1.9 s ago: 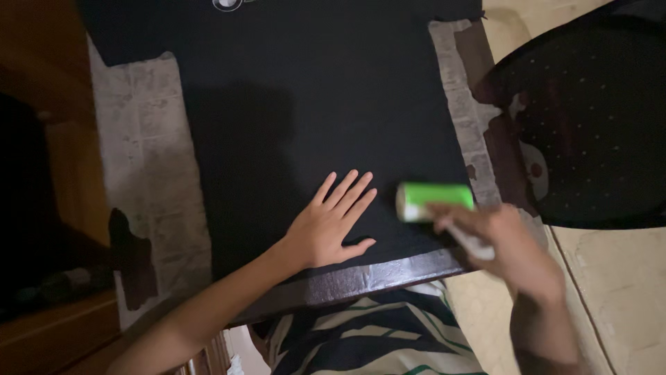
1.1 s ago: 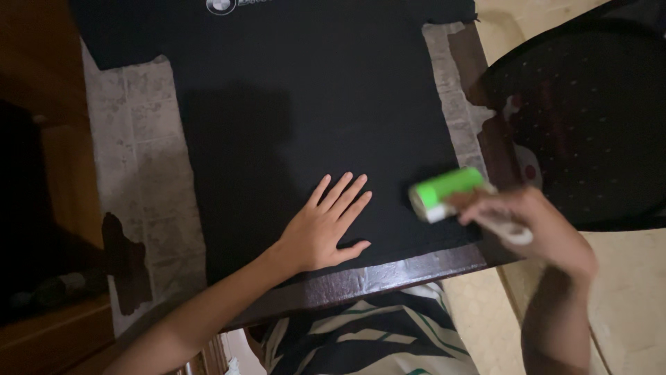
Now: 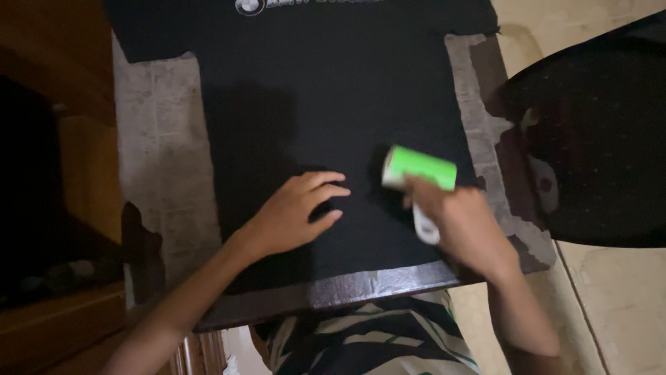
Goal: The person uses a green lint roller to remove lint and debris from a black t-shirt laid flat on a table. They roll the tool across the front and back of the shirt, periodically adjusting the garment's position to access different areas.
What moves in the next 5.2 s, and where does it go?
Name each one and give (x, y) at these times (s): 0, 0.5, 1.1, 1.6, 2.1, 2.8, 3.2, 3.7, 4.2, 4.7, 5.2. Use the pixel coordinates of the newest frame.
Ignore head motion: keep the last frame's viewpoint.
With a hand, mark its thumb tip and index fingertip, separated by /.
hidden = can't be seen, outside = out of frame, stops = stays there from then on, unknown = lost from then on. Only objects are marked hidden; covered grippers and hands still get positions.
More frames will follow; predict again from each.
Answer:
green lint roller with white handle: (419, 175) (403, 171) (386, 255) (353, 191) (320, 165) (296, 198) (273, 203) (242, 179) (248, 275) (234, 151) (247, 204)
left hand: (338, 219)/(345, 194) (334, 220)/(336, 177) (295, 180)/(299, 169) (262, 158)/(274, 157) (257, 149)/(264, 142) (211, 149)/(234, 140) (207, 143)/(222, 140) (205, 129)/(212, 130) (196, 127)/(203, 128) (190, 128)/(198, 127) (190, 130)/(200, 129)
right hand: (436, 215)/(408, 183) (428, 213)/(394, 184) (407, 286)/(379, 281) (361, 245)/(342, 208) (340, 215)/(315, 194) (325, 249)/(296, 243) (269, 253)/(264, 241) (267, 220)/(245, 212) (257, 329)/(244, 311) (248, 201)/(226, 190) (257, 266)/(238, 243)

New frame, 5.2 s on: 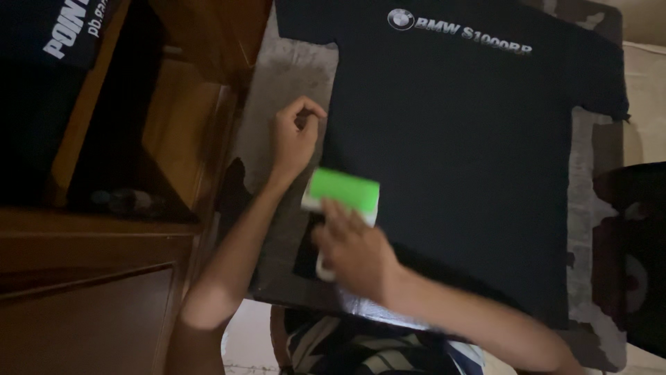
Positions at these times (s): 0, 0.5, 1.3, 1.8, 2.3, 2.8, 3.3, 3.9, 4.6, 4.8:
green lint roller with white handle: (341, 199) (338, 239) (382, 192) (428, 147) (478, 246) (510, 144) (528, 287) (604, 290) (645, 225) (629, 297)
left hand: (313, 114)/(322, 116) (318, 115)/(327, 117) (351, 134)/(354, 126) (345, 143)/(351, 127) (373, 171)/(387, 161) (394, 191)/(396, 168) (407, 212)/(422, 183) (414, 281)/(445, 243) stops
right hand: (332, 259)/(321, 232) (324, 311)/(322, 279) (393, 250)/(377, 235) (426, 198)/(407, 183) (472, 301)/(440, 291) (475, 193)/(459, 178) (508, 342)/(481, 325) (548, 335)/(535, 330) (567, 269)/(550, 257) (588, 353)/(569, 334)

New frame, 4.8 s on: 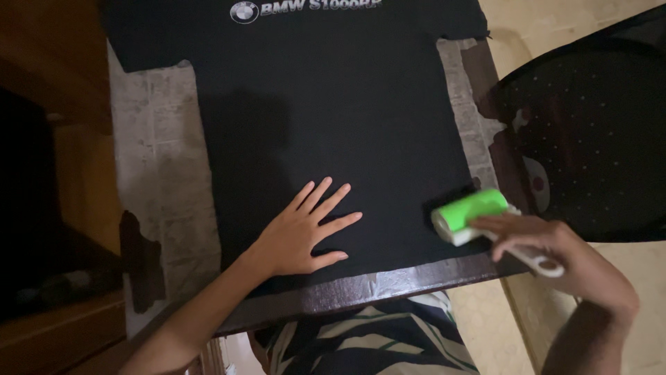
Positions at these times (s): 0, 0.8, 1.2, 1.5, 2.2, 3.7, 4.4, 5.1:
green lint roller with white handle: (475, 221) (418, 43) stops
black BMW t-shirt: (324, 115) (324, 115) (324, 113) (327, 112) (322, 132) (329, 126) (301, 119) (357, 131)
left hand: (346, 259)/(360, 215) (348, 260)/(361, 216) (352, 288)/(354, 256) (341, 273)/(345, 259) (349, 298)/(343, 271) (170, 75)/(115, 53) outside (360, 37)/outside
right hand: (510, 266)/(488, 256) (424, 197)/(388, 165) (393, 273)/(386, 249) (399, 268)/(385, 248) (392, 273)/(394, 252) (313, 60)/(334, 41) (256, 9)/outside outside/(342, 16)

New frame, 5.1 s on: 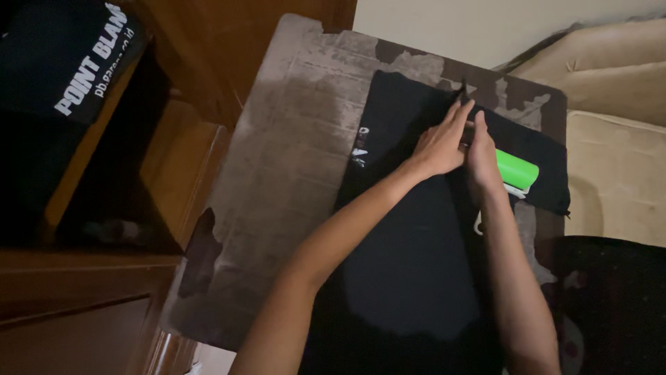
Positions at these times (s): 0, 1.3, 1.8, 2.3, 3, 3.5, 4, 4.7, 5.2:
black BMW t-shirt: (427, 229) (436, 217) (431, 221) (431, 221) (431, 221) (439, 219) (440, 223) stops
left hand: (462, 149)/(469, 98) (386, 81)/(385, 66) (408, 109)/(403, 80) (407, 110)/(396, 75) (334, 360)/(318, 297) (323, 367)/(326, 317) (315, 355)/(333, 332) (323, 352)/(345, 340) (327, 366)/(341, 353)
right hand: (480, 117)/(452, 122) (483, 132)/(491, 124) (418, 119)/(436, 97) (419, 131)/(435, 106) (357, 311)/(353, 308) (325, 340)/(324, 345) (358, 357)/(360, 360) (361, 344)/(363, 330) (369, 346)/(372, 329)

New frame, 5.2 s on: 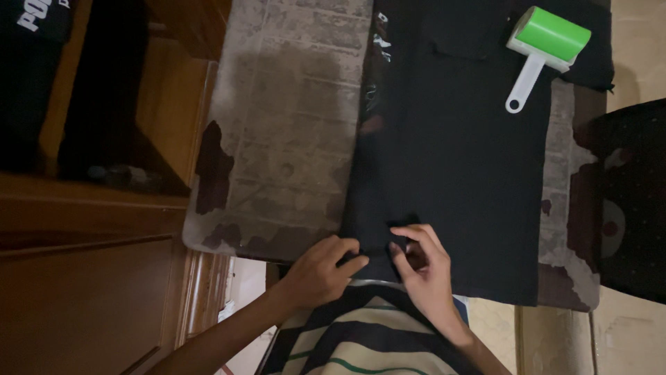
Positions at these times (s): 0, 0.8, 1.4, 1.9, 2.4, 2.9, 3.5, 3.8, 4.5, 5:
left hand: (348, 276)/(362, 260) (384, 110)/(380, 60) (393, 129)/(382, 68) (393, 138)/(386, 77) (392, 139)/(391, 79) (404, 113)/(394, 66) (418, 91)/(408, 36) (417, 92)/(407, 31) (418, 86)/(408, 43) (414, 85)/(408, 43)
right hand: (391, 250)/(392, 232) (420, 86)/(434, 93) (410, 68)/(424, 71) (417, 58)/(431, 58) (407, 130)/(426, 108) (441, 101)/(454, 87) outside outside outside/(517, 12) (489, 33)/(497, 35)

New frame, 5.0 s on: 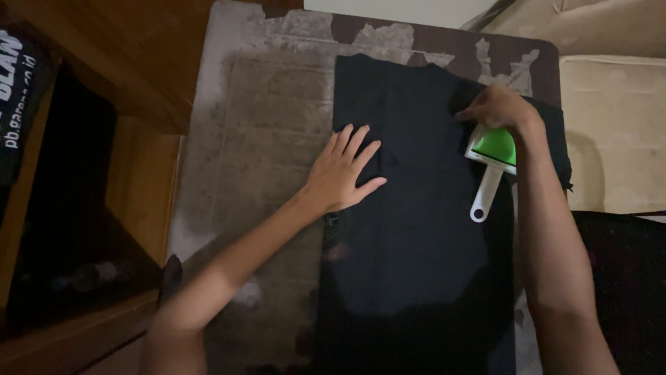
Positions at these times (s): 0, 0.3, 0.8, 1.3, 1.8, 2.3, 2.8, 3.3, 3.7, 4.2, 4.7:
green lint roller with white handle: (496, 154) (496, 154) (496, 154) (496, 154) (496, 154) (496, 154) (496, 154) (496, 163) (439, 166) (365, 90) (353, 144)
left hand: (382, 183)/(376, 142) (386, 188)/(379, 138) (369, 122)/(365, 96) (365, 103)/(361, 66) (349, 154)/(351, 120) outside/(371, 346) (344, 373)/(355, 325) (361, 218)/(363, 189) (352, 124)/(347, 93) (318, 94)/(316, 67) (314, 92)/(314, 65)
right hand: (458, 117)/(467, 116) (444, 159)/(439, 136) (394, 175)/(396, 150) (334, 256)/(331, 198) (343, 285)/(333, 249) (328, 251)/(318, 212) (461, 217)/(442, 190) (486, 203)/(476, 189) (445, 204)/(442, 196) (374, 122)/(361, 105) (378, 154)/(349, 144)

